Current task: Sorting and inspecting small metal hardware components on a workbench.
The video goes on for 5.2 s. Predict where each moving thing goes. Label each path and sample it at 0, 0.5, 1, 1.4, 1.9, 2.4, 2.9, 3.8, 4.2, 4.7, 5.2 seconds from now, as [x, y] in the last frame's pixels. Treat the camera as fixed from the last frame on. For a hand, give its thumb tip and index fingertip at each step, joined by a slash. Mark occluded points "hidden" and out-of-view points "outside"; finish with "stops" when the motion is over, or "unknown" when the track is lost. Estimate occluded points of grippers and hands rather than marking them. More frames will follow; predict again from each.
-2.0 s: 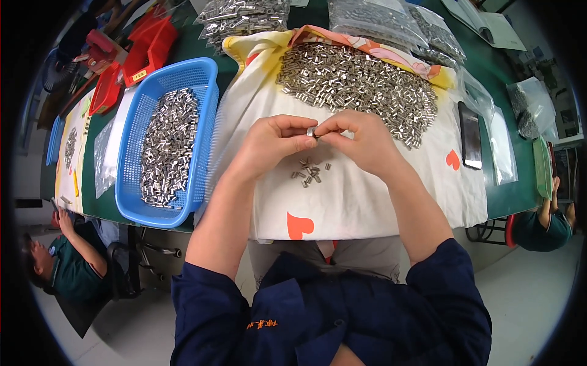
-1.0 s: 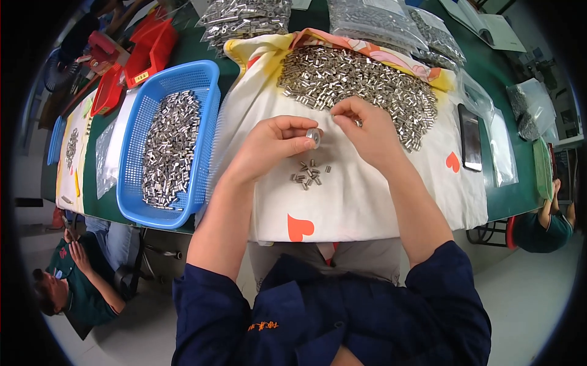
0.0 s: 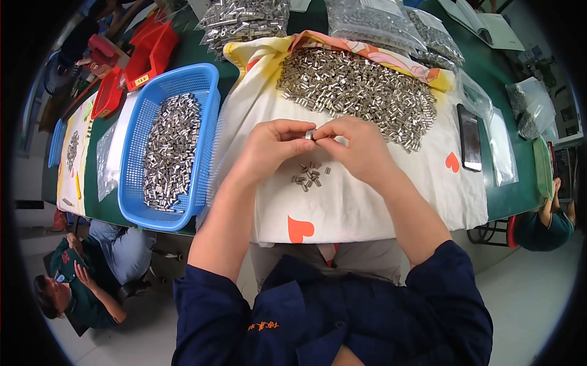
round steel ring gauge: [309, 135] [318, 148] [312, 138] [313, 137] [311, 135] [312, 142] [313, 141] [313, 138] [322, 155] [315, 140] [310, 133]
small metal sleeve: hidden [338, 117] [320, 137] [317, 137] hidden hidden hidden hidden hidden hidden hidden
small metal sleeve: hidden hidden hidden hidden hidden hidden hidden hidden [332, 114] [323, 124] [314, 134]
left hand: [310, 144]/[311, 127] [315, 157]/[320, 141] [310, 143]/[313, 127] [313, 144]/[313, 129] [311, 143]/[312, 127] [313, 151]/[316, 135] [312, 148]/[316, 132] [312, 144]/[313, 128] [320, 161]/[323, 145] [313, 147]/[316, 132] [308, 141]/[311, 122]
right hand: [326, 141]/[325, 136] [345, 118]/[349, 117] [328, 140]/[329, 137] [326, 141]/[329, 141] [325, 141]/[328, 141] [325, 145]/[325, 140] [350, 134]/[351, 132] [328, 142]/[327, 137] [340, 115]/[340, 111] [338, 124]/[336, 123] [325, 138]/[323, 132]

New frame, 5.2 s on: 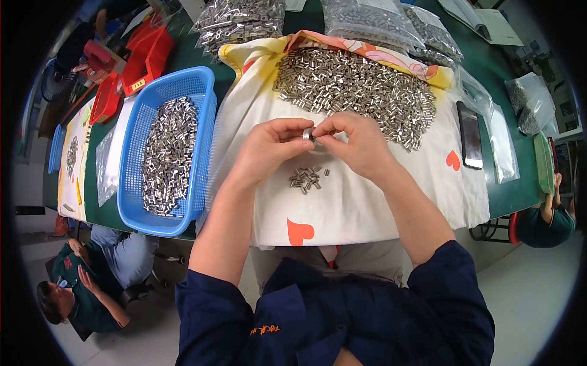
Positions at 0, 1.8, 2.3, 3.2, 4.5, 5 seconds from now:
left hand: [307, 142]/[309, 123] [309, 146]/[311, 128] [311, 151]/[313, 134] [307, 140]/[308, 123] [310, 149]/[314, 130] [309, 151]/[313, 133]

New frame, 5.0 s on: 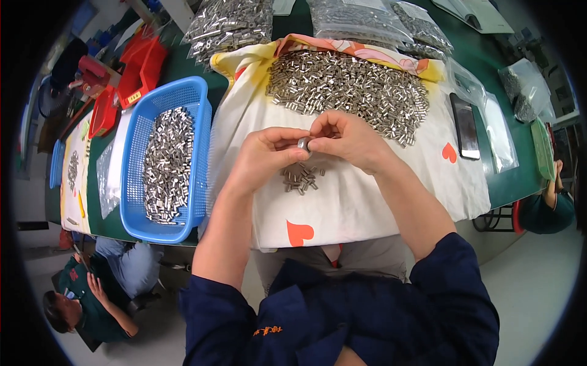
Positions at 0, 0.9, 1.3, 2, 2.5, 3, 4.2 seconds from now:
round steel ring gauge: [304, 144] [318, 214] [336, 266] [335, 306] [336, 308] [337, 284] [333, 268]
left hand: [305, 155]/[307, 136] [309, 215]/[315, 198] [327, 267]/[333, 253] [327, 302]/[338, 299] [332, 307]/[337, 303] [334, 292]/[336, 281] [332, 275]/[335, 259]
right hand: [311, 147]/[312, 136] [340, 236]/[340, 226] [350, 275]/[344, 269] [346, 305]/[347, 304] [348, 299]/[349, 309] [346, 286]/[347, 282] [343, 249]/[326, 258]

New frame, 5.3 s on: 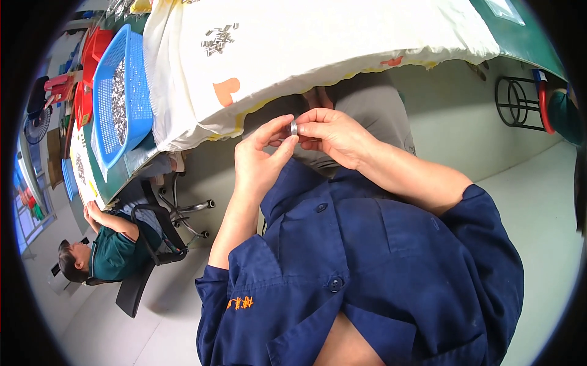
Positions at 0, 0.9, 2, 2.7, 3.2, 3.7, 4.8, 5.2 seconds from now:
round steel ring gauge: [293, 128] [300, 134] [205, 74] [250, 31] [218, 6] [222, 10] stops
small metal sleeve: hidden hidden hidden hidden hidden hidden outside [234, 6]
left hand: [292, 140]/[287, 116] [295, 146]/[296, 125] [205, 87]/[200, 62] [246, 42]/[254, 24] [216, 17]/outside [216, 19]/[219, 1] [222, 24]/[227, 7] [220, 20]/[224, 3]
right hand: [300, 125]/[295, 124] outside [154, 236]/[169, 245] outside outside [230, 6]/[228, 3] outside [245, 2]/[243, 1]

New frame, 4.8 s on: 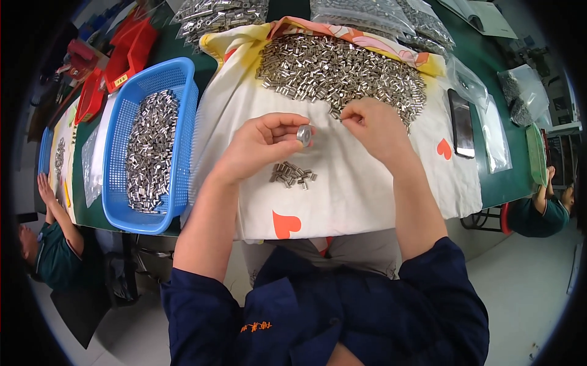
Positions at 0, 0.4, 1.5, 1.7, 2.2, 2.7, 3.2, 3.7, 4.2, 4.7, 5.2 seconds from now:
round steel ring gauge: [305, 135] [304, 132] [308, 148] [309, 144] [304, 131] [303, 130] [310, 146] [309, 147] [304, 133] [302, 132] [311, 151]
small metal sleeve: [340, 118] [314, 131] hidden hidden hidden hidden hidden hidden hidden hidden hidden
small metal sleeve: hidden hidden [333, 109] [331, 115] [310, 131] hidden hidden hidden hidden hidden hidden
left hand: [297, 147]/[305, 125] [297, 141]/[304, 118] [302, 158]/[311, 136] [304, 155]/[313, 133] [298, 140]/[303, 118] [300, 140]/[302, 118] [305, 158]/[313, 135] [302, 160]/[311, 137] [299, 141]/[304, 119] [298, 141]/[303, 121] [303, 165]/[315, 142]
right hand: [350, 119]/[349, 115] [326, 135]/[324, 131] [341, 112]/[343, 109] [337, 122]/[339, 119] [320, 134]/[317, 128] [316, 136]/[318, 133] [329, 127]/[328, 122] [331, 120]/[332, 119] [318, 137]/[314, 131] [315, 135]/[316, 130] [338, 110]/[334, 105]

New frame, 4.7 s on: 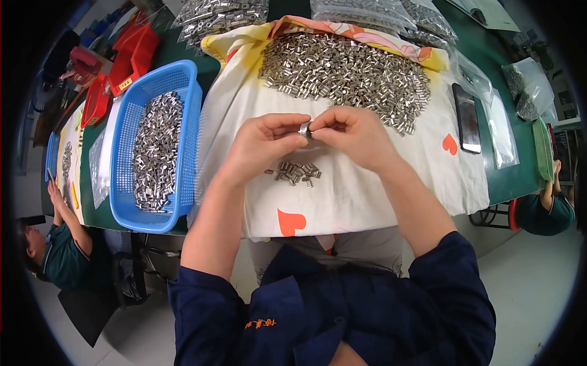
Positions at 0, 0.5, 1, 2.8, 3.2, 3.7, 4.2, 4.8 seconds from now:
round steel ring gauge: [305, 130] [315, 149] [307, 128] [304, 129] [306, 127] [307, 133] [314, 147] [300, 122]
small metal sleeve: hidden [333, 107] [313, 126] hidden hidden hidden hidden hidden
small metal sleeve: hidden hidden hidden [320, 118] [311, 127] hidden hidden hidden
left hand: [302, 139]/[306, 119] [307, 162]/[318, 140] [302, 135]/[305, 114] [301, 137]/[306, 118] [302, 136]/[305, 115] [305, 142]/[309, 122] [310, 156]/[317, 137] [298, 131]/[300, 109]
right hand: [318, 132]/[319, 127] [341, 107]/[336, 102] [323, 129]/[319, 124] [328, 122]/[321, 116] [320, 132]/[316, 125] [318, 136]/[317, 132] [332, 109]/[331, 104] [324, 121]/[320, 115]

